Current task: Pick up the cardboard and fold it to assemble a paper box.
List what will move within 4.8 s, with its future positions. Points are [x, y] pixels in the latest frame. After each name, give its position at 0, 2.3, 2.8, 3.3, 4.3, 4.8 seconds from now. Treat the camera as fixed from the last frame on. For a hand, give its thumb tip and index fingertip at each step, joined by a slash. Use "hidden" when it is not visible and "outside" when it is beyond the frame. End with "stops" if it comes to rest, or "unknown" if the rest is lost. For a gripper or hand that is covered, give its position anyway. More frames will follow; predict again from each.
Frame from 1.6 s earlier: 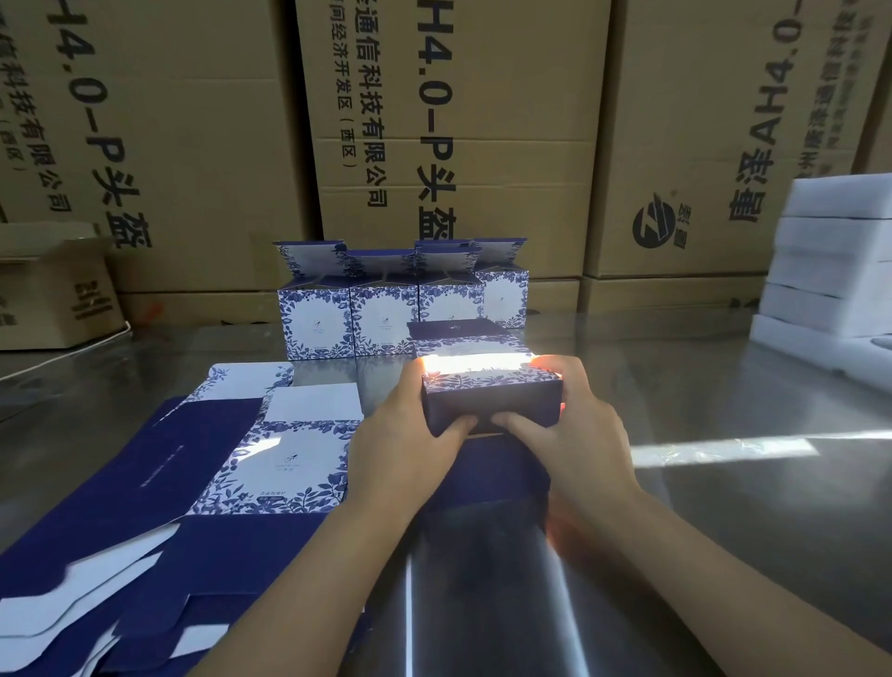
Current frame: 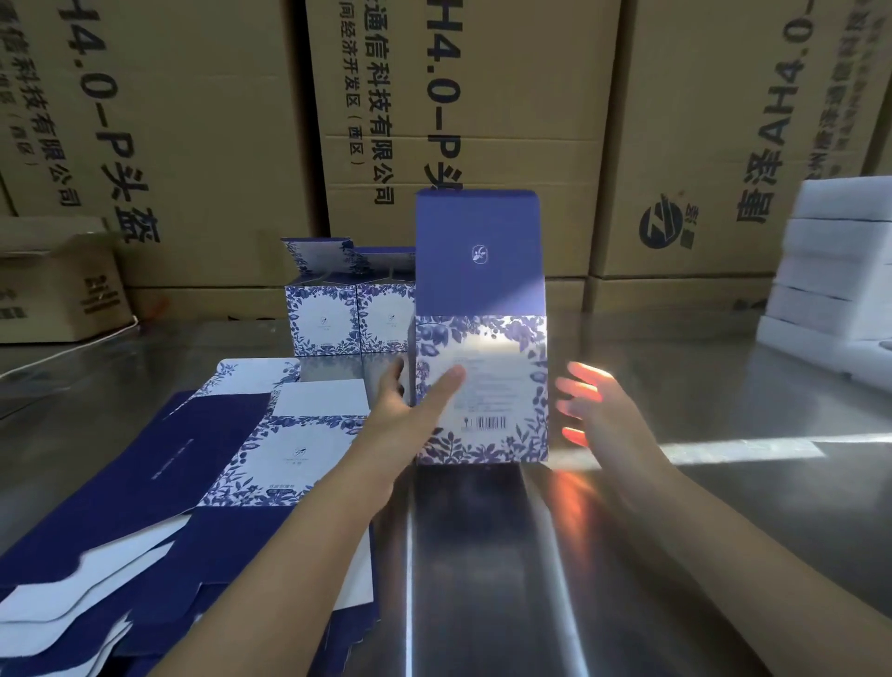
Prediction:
blue and white floral paper box: [481, 380] [559, 422] [467, 378] [486, 419] [487, 431] [497, 424]
left hand: [473, 358]/[428, 350] [460, 361]/[426, 316] [419, 340]/[412, 353] [438, 346]/[414, 330] [480, 381]/[490, 380] [480, 380]/[477, 366]
right hand: [562, 401]/[560, 361] [654, 329]/[604, 357] [548, 384]/[531, 382] [557, 369]/[524, 356] [520, 398]/[499, 368] [525, 388]/[510, 375]

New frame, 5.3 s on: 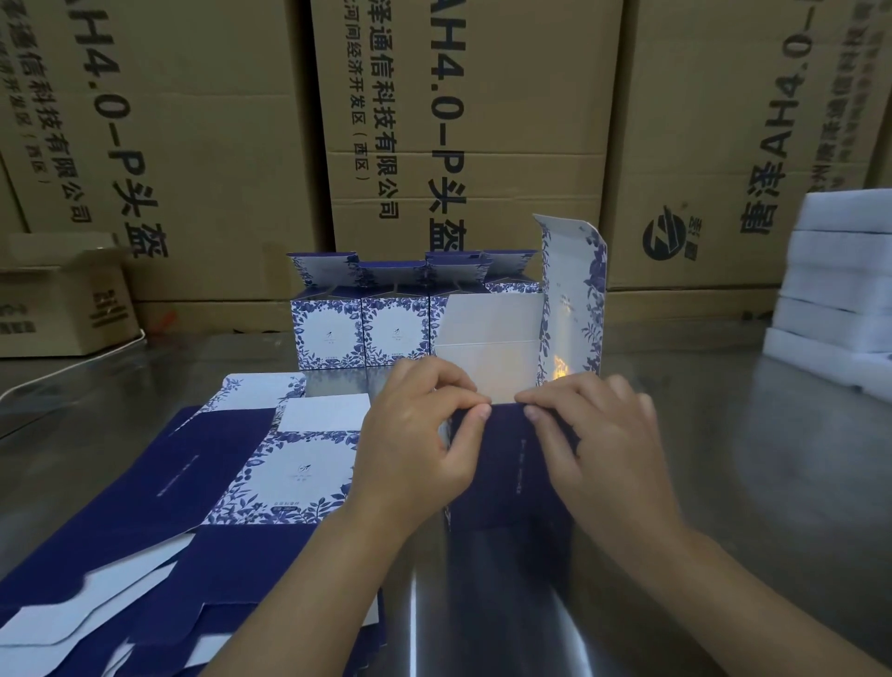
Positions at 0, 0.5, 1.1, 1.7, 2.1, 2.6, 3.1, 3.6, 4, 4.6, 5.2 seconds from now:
blue and white floral paper box: [505, 447] [510, 454] [506, 449] [505, 458] [503, 453] [510, 460] [524, 469] [518, 463] [516, 448] [496, 442] [505, 436]
left hand: [479, 397]/[483, 403] [503, 402]/[500, 401] [489, 400]/[481, 410] [468, 398]/[457, 412] [470, 395]/[461, 411] [484, 401]/[472, 415] [514, 411]/[499, 422] [424, 369]/[429, 319] [417, 369]/[395, 327] [446, 383]/[416, 330] [465, 418]/[481, 363]
right hand: [538, 407]/[521, 401] [536, 405]/[515, 402] [583, 410]/[542, 376] [579, 410]/[549, 395] [562, 398]/[541, 389] [540, 406]/[521, 390] [528, 418]/[512, 426] [581, 377]/[568, 380] [637, 345]/[624, 388] [555, 403]/[534, 381] [542, 410]/[527, 379]

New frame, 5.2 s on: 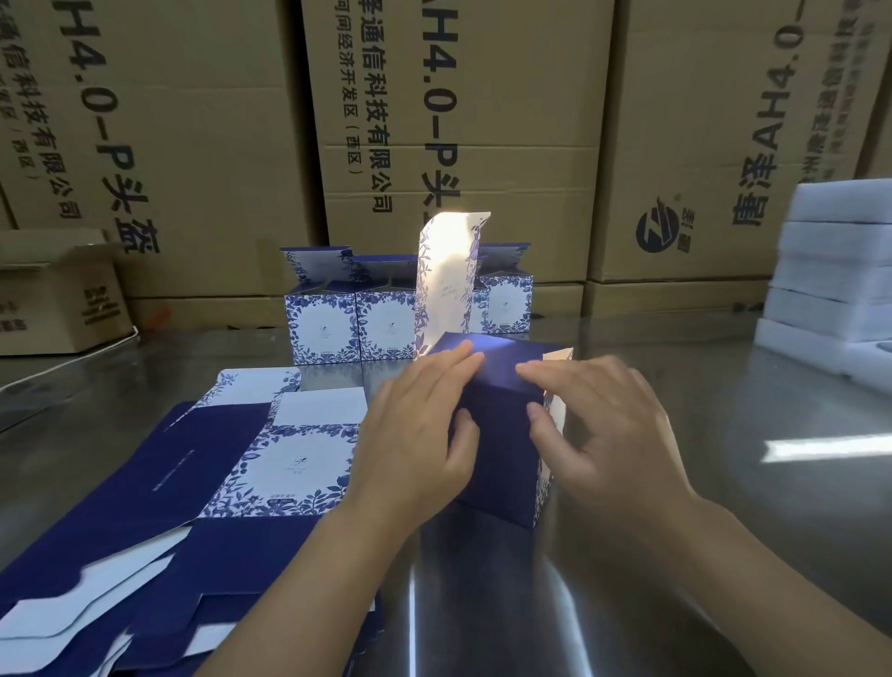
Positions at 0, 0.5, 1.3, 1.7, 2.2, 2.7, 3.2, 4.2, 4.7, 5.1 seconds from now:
blue and white floral paper box: [499, 426] [492, 431] [506, 432] [508, 433] [510, 430] [497, 434] [496, 438] [524, 479] stops
left hand: [459, 409]/[475, 355] [459, 384]/[468, 376] [489, 389]/[489, 400] [488, 389]/[490, 390] [453, 386]/[451, 389] [436, 383]/[434, 384] [409, 377]/[422, 376] [443, 377]/[444, 348] [443, 382]/[450, 351] [442, 369]/[462, 360]
right hand: [535, 399]/[520, 370] [522, 395]/[522, 387] [514, 401]/[510, 403] [517, 400]/[519, 410] [523, 398]/[524, 409] [535, 399]/[544, 405] [526, 401]/[541, 418] [561, 365]/[540, 366] [564, 372]/[549, 349] [579, 350]/[546, 369]

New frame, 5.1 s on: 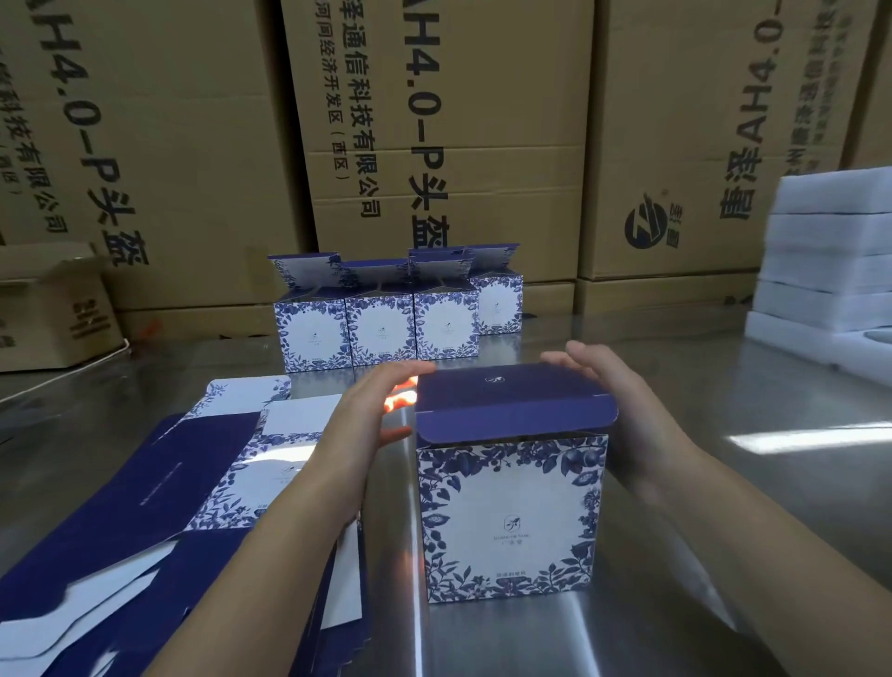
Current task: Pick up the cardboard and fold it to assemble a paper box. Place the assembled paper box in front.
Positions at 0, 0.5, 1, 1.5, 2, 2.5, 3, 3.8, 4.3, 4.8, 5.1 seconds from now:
blue and white floral paper box: [510, 486] [504, 474] [499, 472] [493, 471] [494, 467] [493, 462] [491, 452] [483, 440] [501, 406] [541, 304] [508, 314]
left hand: [424, 373]/[445, 364] [430, 386]/[430, 354] [430, 377]/[455, 378] [495, 428]/[486, 395] [489, 433]/[495, 390] [477, 419]/[492, 385] [469, 419]/[480, 390] [441, 410]/[451, 385] [456, 381]/[465, 359] [514, 270]/[518, 272] [483, 281]/[484, 285]
right hand: [560, 350]/[529, 370] [545, 376]/[528, 359] [536, 371]/[514, 372] [511, 439]/[496, 366] [495, 433]/[484, 398] [500, 424]/[488, 393] [513, 422]/[501, 395] [533, 410]/[519, 385] [546, 380]/[547, 351] [573, 281]/[572, 269] [532, 287]/[530, 280]

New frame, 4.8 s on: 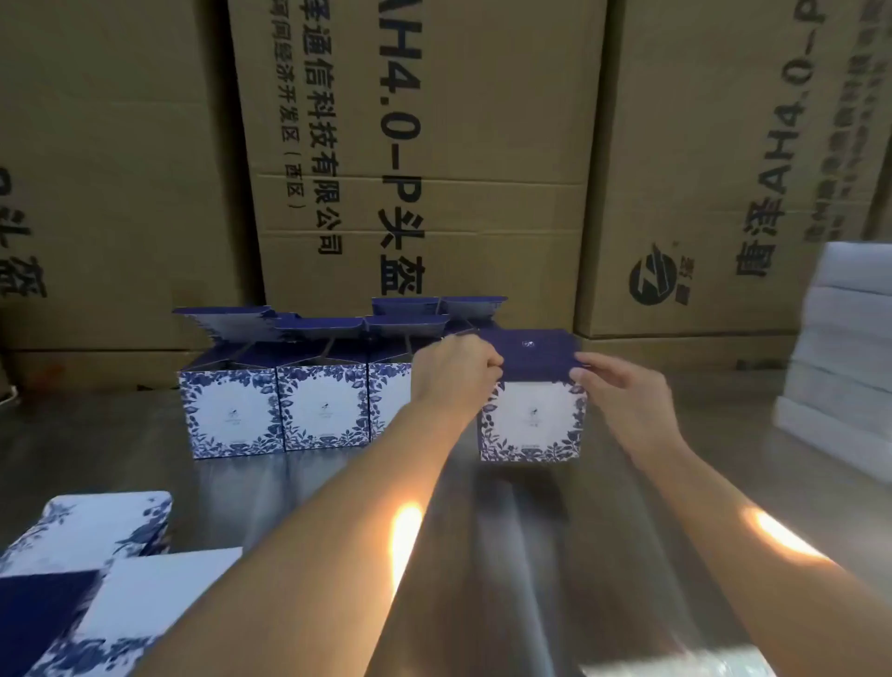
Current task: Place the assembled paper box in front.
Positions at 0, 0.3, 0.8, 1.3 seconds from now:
blue and white floral paper box: [530, 399] [488, 394] stops
left hand: [495, 354]/[501, 354] [458, 353]/[459, 355] [462, 373]/[461, 348] [464, 409]/[458, 347]
right hand: [573, 372]/[572, 354] [519, 362]/[518, 351] [524, 364]/[522, 352] [507, 376]/[523, 344]

